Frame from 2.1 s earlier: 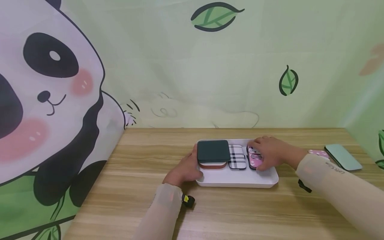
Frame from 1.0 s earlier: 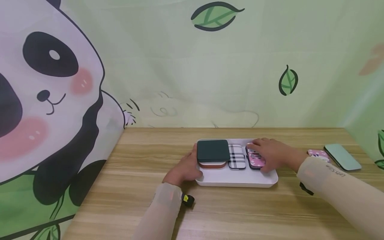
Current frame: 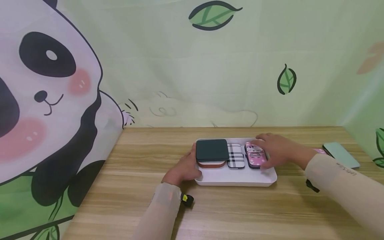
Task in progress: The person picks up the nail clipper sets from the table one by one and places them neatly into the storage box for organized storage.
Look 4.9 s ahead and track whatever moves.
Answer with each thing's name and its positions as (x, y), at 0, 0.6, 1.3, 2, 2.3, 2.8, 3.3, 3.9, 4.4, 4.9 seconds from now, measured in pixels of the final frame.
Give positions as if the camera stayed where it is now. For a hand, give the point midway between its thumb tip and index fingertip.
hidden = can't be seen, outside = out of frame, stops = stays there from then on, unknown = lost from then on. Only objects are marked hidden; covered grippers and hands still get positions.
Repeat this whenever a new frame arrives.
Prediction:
pink cartoon nail clipper case: (320, 153) (320, 153) (320, 153) (321, 163) (321, 163) (322, 163) (316, 161) (301, 154) (277, 151) (256, 151)
right hand: (247, 152) (265, 146) (289, 157) (301, 159) (302, 160) (301, 160) (295, 157) (279, 150) (259, 147) (242, 146)

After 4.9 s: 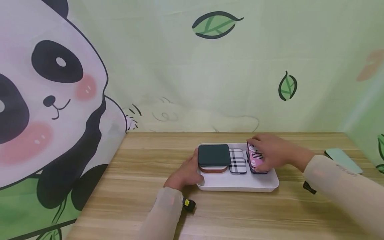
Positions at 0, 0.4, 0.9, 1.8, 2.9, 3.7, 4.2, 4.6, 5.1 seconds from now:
pink cartoon nail clipper case: (257, 155) (248, 155) (242, 157) (239, 159) stops
right hand: (244, 151) (235, 152) (230, 153) (226, 156) (226, 156) (228, 155) (238, 146) (249, 144) (272, 143)

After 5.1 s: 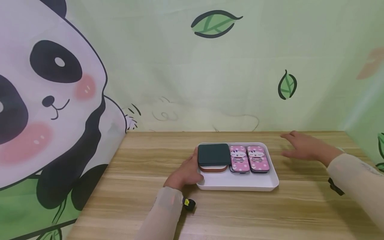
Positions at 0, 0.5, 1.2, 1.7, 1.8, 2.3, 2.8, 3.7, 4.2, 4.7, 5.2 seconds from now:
mint green nail clipper case: (343, 161) (343, 161) (343, 161) (342, 161) (342, 161) (342, 161) (334, 163) (300, 156) (284, 154) (263, 151) (253, 153)
right hand: (271, 143) (294, 148) (320, 158) (325, 153) (325, 154) (324, 158) (314, 155) (280, 152) (265, 150) (249, 145) (239, 145)

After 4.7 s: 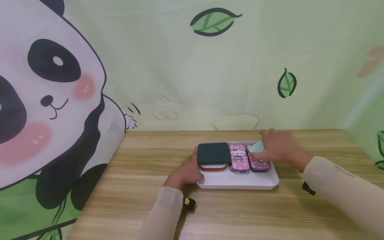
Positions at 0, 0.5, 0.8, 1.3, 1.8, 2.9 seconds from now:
mint green nail clipper case: (263, 150) (253, 151) stops
right hand: (248, 143) (239, 144) (237, 146) (236, 144) (237, 153) (237, 152)

